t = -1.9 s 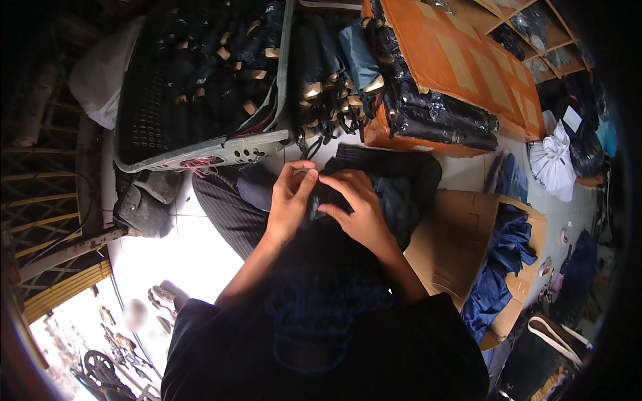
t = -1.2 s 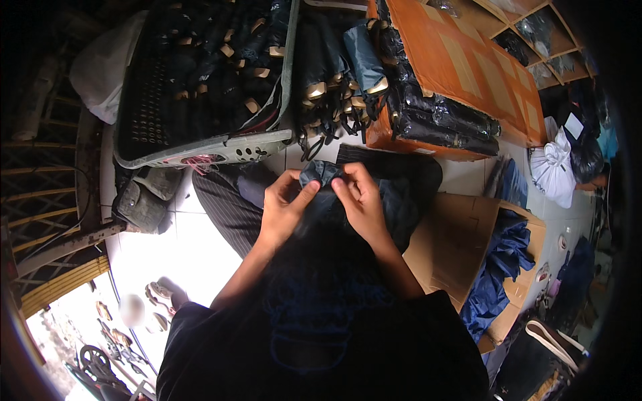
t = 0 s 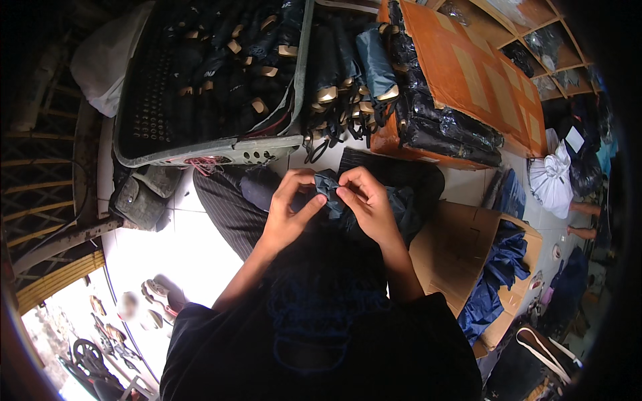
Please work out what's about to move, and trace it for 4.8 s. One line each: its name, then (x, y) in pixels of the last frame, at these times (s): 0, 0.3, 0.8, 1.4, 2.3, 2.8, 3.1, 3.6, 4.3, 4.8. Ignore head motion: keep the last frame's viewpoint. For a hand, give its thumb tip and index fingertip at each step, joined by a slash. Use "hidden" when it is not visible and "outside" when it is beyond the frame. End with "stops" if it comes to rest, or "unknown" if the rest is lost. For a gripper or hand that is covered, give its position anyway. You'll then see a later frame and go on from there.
blue-gray fabric umbrella sleeve: (328, 195) (333, 206) (328, 200) (330, 202) (338, 190) (336, 191) (337, 186) (338, 197) (310, 194) (329, 182)
left hand: (322, 198)/(319, 181) (320, 191)/(314, 184) (319, 192)/(313, 178) (307, 186)/(301, 182) (328, 189)/(324, 189) (313, 184)/(315, 188) (332, 199)/(328, 195) (324, 186)/(326, 185) (269, 153)/(264, 141) (228, 113)/(214, 91)
right hand: (339, 191)/(342, 185) (349, 180)/(350, 177) (338, 190)/(339, 177) (351, 187)/(353, 182) (338, 183)/(341, 181) (347, 175)/(349, 183) (349, 177)/(347, 178) (355, 166)/(351, 163) (322, 189)/(321, 169) (347, 179)/(343, 166)

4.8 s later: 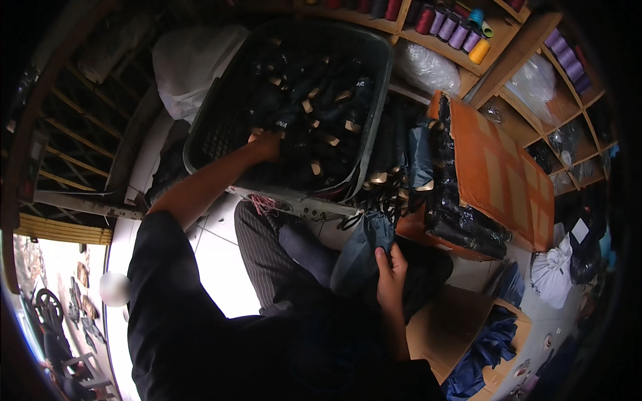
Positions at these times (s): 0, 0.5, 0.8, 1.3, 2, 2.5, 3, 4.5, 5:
blue-gray fabric umbrella sleeve: (361, 251) (365, 243) (364, 220) (375, 244) (369, 259) (367, 257) (370, 248) (365, 243) (377, 238)
folded dark umbrella with tan handle: (284, 132) (320, 150) (396, 261) (403, 283) (371, 304) (375, 304) (380, 298) (384, 292) (387, 294)
left hand: (286, 165)/(277, 140) (317, 176)/(318, 155) (365, 290)/(380, 293) (342, 270)/(366, 255) (363, 267)/(367, 257) (360, 273)/(359, 269) (362, 275)/(363, 268) (374, 274)/(375, 272) (376, 287)/(381, 284)
right hand: (377, 251)/(376, 240) (390, 248)/(383, 233) (428, 251)/(396, 219) (426, 266)/(392, 241) (376, 297)/(371, 283) (377, 291)/(379, 278) (374, 293)/(393, 270) (370, 298)/(392, 269) (372, 298)/(395, 276)

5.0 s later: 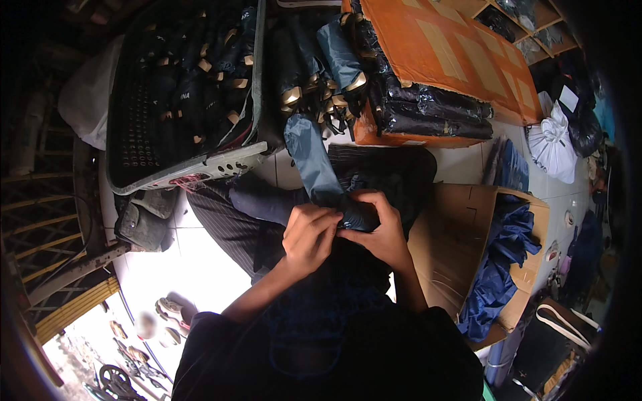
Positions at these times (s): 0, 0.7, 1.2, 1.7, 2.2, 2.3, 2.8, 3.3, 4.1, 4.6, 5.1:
blue-gray fabric umbrella sleeve: (314, 162) (312, 155) (305, 160) (294, 148) (309, 147) (314, 143) (324, 146) (329, 145) (332, 141) (302, 139) (296, 147)
folded dark umbrella with tan handle: (356, 221) (341, 229) (335, 224) (332, 206) (335, 203) (336, 205) (344, 205) (349, 203) (348, 200) (329, 196) (327, 205)
left hand: (335, 218)/(337, 214) (327, 204)/(325, 186) (310, 195)/(318, 184) (321, 170)/(319, 163) (334, 186)/(332, 176) (327, 187)/(325, 170) (322, 207)/(323, 195) (329, 198)/(329, 191) (324, 188)/(327, 183) (329, 171)/(331, 151) (340, 206)/(347, 177)
right hand: (341, 231)/(356, 197) (329, 223)/(347, 193) (329, 232)/(327, 210) (323, 220)/(336, 198) (323, 215)/(338, 182) (327, 211)/(336, 184) (333, 211)/(336, 185) (337, 209)/(339, 186) (336, 203)/(343, 184) (320, 219)/(332, 175) (328, 224)/(326, 198)

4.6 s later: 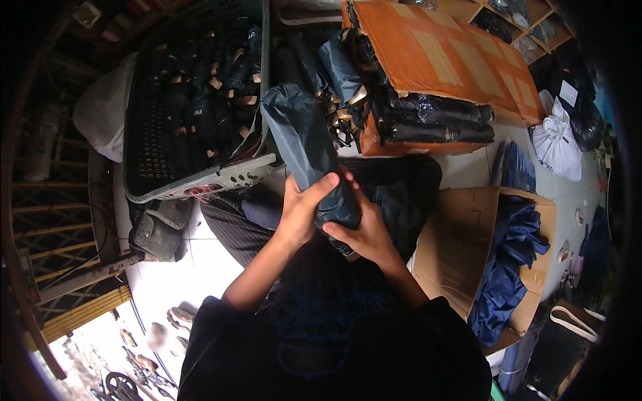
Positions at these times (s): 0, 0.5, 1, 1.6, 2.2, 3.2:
blue-gray fabric umbrella sleeve: (307, 150) (301, 158) (294, 161) (318, 174) (281, 143) (310, 137)
folded dark umbrella with tan handle: (334, 203) (332, 211) (329, 202) (339, 209) (313, 184) (335, 191)
left hand: (331, 178)/(334, 160) (342, 210)/(349, 184) (334, 198)/(341, 182) (369, 206)/(361, 195) (305, 160)/(317, 149) (320, 195)/(314, 180)
right hand: (326, 225)/(337, 184) (333, 230)/(331, 206) (329, 227)/(337, 188) (339, 239)/(344, 189) (323, 210)/(329, 184) (345, 191)/(326, 190)

